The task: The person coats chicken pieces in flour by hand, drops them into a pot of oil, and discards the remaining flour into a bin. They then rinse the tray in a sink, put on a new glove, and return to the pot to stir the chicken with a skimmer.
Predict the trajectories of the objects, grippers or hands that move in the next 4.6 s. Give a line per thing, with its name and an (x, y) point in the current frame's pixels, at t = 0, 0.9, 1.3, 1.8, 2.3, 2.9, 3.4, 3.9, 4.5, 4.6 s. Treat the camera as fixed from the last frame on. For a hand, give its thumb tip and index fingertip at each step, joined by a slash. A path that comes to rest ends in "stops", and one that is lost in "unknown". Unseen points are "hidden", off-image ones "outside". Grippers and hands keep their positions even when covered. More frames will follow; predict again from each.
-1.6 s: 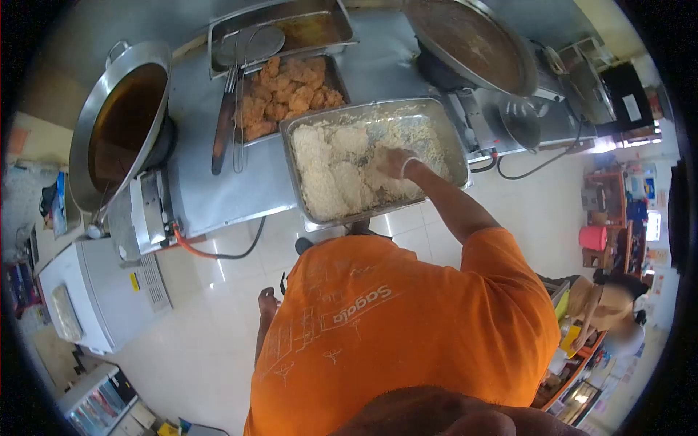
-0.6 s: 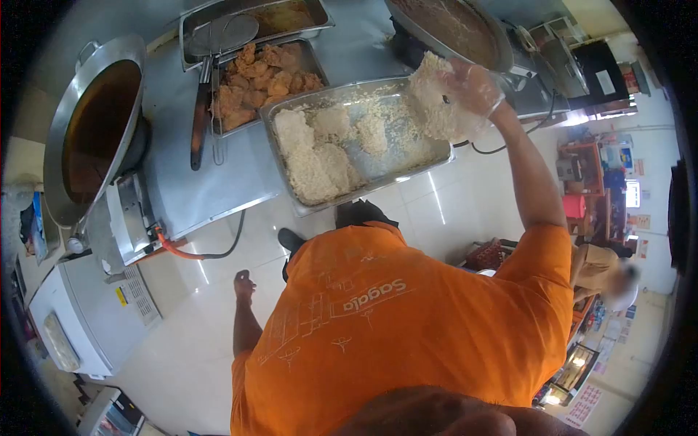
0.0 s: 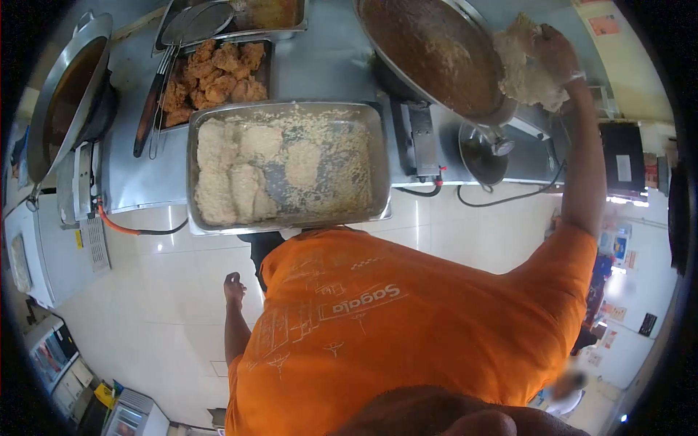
flour-coated chicken piece: (528, 68) (498, 79) hidden hidden hidden hidden hidden hidden hidden hidden
flour-coated chicken piece: (261, 143) (261, 143) (261, 143) (261, 143) (261, 143) (287, 163) (286, 169) (414, 53) (405, 67) (403, 69)
small flour-coated chicken piece: (302, 165) (302, 165) (302, 165) (302, 165) (302, 165) (302, 165) (300, 181) (428, 80) hidden hidden
left hand: (237, 275)/(238, 273) (241, 298)/(242, 297) (214, 276)/(215, 275) (171, 284)/(173, 282) (167, 287)/(169, 286) (184, 272)/(184, 270) (179, 254)/(180, 253) (188, 253)/(190, 252) (199, 271)/(201, 270) (198, 271)/(200, 270)
right hand: (535, 43)/(536, 32) (507, 56)/(510, 54) (539, 16)/(542, 10) (297, 139)/(297, 135) (266, 139)/(273, 127) (284, 151)/(284, 147) (281, 159)/(283, 152) (429, 35)/(432, 17) (413, 47)/(413, 35) (414, 45)/(418, 33)

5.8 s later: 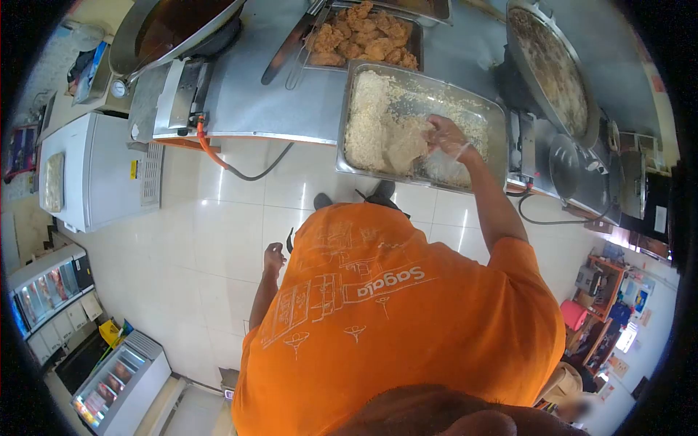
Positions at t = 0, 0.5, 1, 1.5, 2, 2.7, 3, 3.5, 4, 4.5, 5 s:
flour-coated chicken piece: (406, 142) (431, 123) (428, 144) (425, 133) (445, 135) (555, 56) (532, 54) hidden hidden hidden hidden
left hand: (281, 244)/(281, 244) (291, 227)/(290, 226) (297, 236)/(297, 236) (298, 227)/(297, 228) (287, 231)/(286, 230) (304, 219)/(305, 217) (316, 242)/(316, 242) (297, 237)/(297, 236) (266, 238)/(267, 238) (268, 258)/(269, 258) (285, 245)/(285, 243)
right hand: (424, 133)/(424, 130) (392, 141)/(393, 129) (436, 137)/(433, 125) (427, 120)/(434, 113) (454, 135)/(451, 122) (572, 42)/(575, 35) (534, 27)/(536, 22) (557, 11)/(560, 6) (406, 137)/(405, 121) (396, 141)/(395, 131) (386, 135)/(391, 119)

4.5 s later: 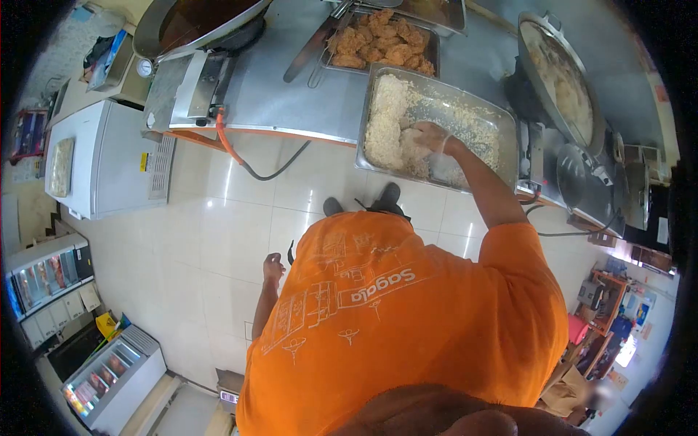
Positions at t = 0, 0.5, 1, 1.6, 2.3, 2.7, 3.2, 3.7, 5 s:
flour-coated chicken piece: (413, 146) (415, 140) (424, 145) (442, 143) (444, 141) (514, 125) (566, 51) (549, 57) hidden
left hand: (279, 254)/(279, 254) (297, 242)/(296, 241) (294, 242)/(295, 241) (300, 220)/(300, 220) (294, 222)/(293, 222) (292, 212)/(293, 211) (346, 232)/(344, 232) (357, 273)/(355, 272) (278, 248)/(281, 248)
right hand: (414, 141)/(413, 132) (404, 136)/(409, 122) (426, 131)/(430, 125) (449, 128)/(448, 123) (453, 128)/(456, 119) (532, 104)/(532, 99) (572, 38)/(574, 36) (550, 36)/(553, 35) (377, 141)/(381, 139)

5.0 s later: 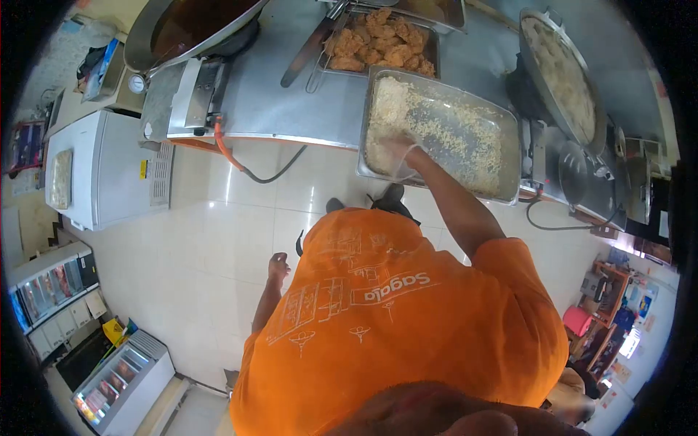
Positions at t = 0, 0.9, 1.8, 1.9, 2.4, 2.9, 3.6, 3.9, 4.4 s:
flour-coated chicken piece: (384, 147) (451, 137) (463, 152) (465, 150) (439, 148) (446, 153) (589, 65) (544, 50) hidden
left hand: (282, 254)/(285, 253) (307, 243)/(307, 242) (291, 239)/(293, 239) (290, 237)/(291, 237) (301, 246)/(302, 245) (300, 238)/(301, 236) (320, 225)/(319, 224) (351, 258)/(350, 254) (335, 261)/(335, 259)
right hand: (379, 148)/(383, 144) (441, 139)/(449, 120) (468, 153)/(463, 144) (467, 150)/(463, 137) (440, 137)/(442, 126) (451, 154)/(444, 142) (596, 61)/(595, 55) (551, 38)/(550, 32) (574, 18)/(572, 9)

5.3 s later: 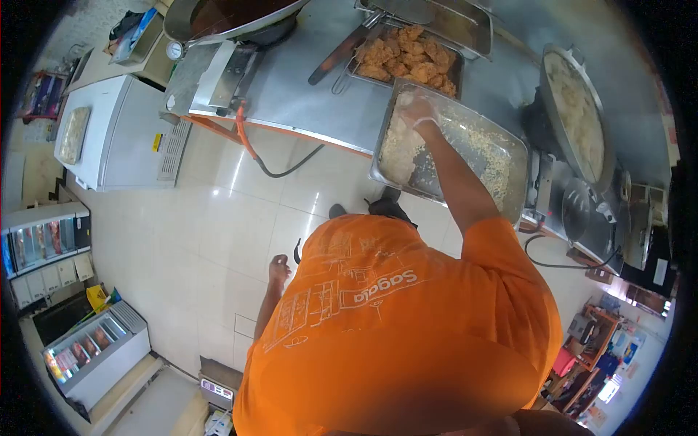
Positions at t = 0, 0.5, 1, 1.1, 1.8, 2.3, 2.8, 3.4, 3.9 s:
flour-coated chicken piece: (407, 109) (441, 123) (442, 139) (439, 143) (550, 156) (603, 113) (581, 125) hidden hidden
left hand: (285, 256)/(286, 255) (286, 247)/(288, 247) (293, 237)/(294, 237) (296, 239)/(295, 239) (291, 223)/(293, 223) (344, 235)/(344, 235) (357, 261)/(356, 259) (335, 239)/(335, 238) (276, 242)/(277, 241)
right hand: (407, 106)/(418, 94) (436, 122)/(437, 108) (440, 138)/(447, 129) (438, 137)/(446, 128) (556, 145)/(561, 140) (609, 102)/(610, 97) (589, 130)/(588, 121) (648, 138)/(647, 131) (420, 113)/(419, 116)

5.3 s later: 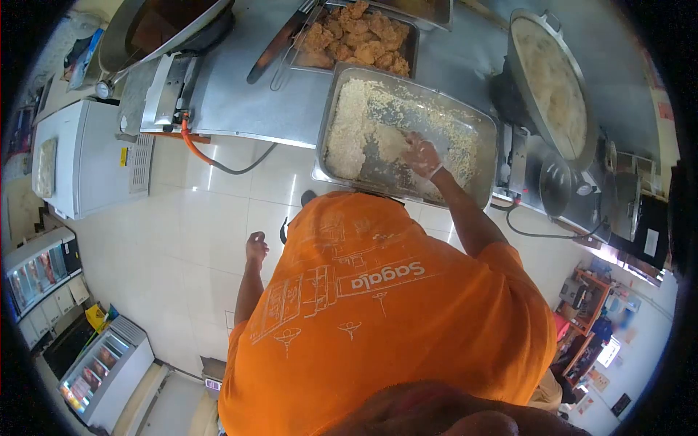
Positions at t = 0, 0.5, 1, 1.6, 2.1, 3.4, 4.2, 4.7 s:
flour-coated chicken piece: (392, 142) (394, 141) (392, 143) (574, 151) (599, 109) hidden hidden hidden
left hand: (263, 235)/(264, 234) (265, 240)/(266, 239) (258, 245)/(258, 243) (252, 215)/(252, 213) (333, 249)/(333, 246) (262, 237)/(262, 234) (260, 258)/(260, 255) (253, 236)/(254, 235)
right hand: (404, 154)/(405, 141) (407, 123)/(416, 119) (404, 120)/(412, 119) (592, 126)/(596, 116) (603, 88)/(604, 84) (504, 107)/(496, 93) (350, 95)/(352, 96) (357, 107)/(359, 95)

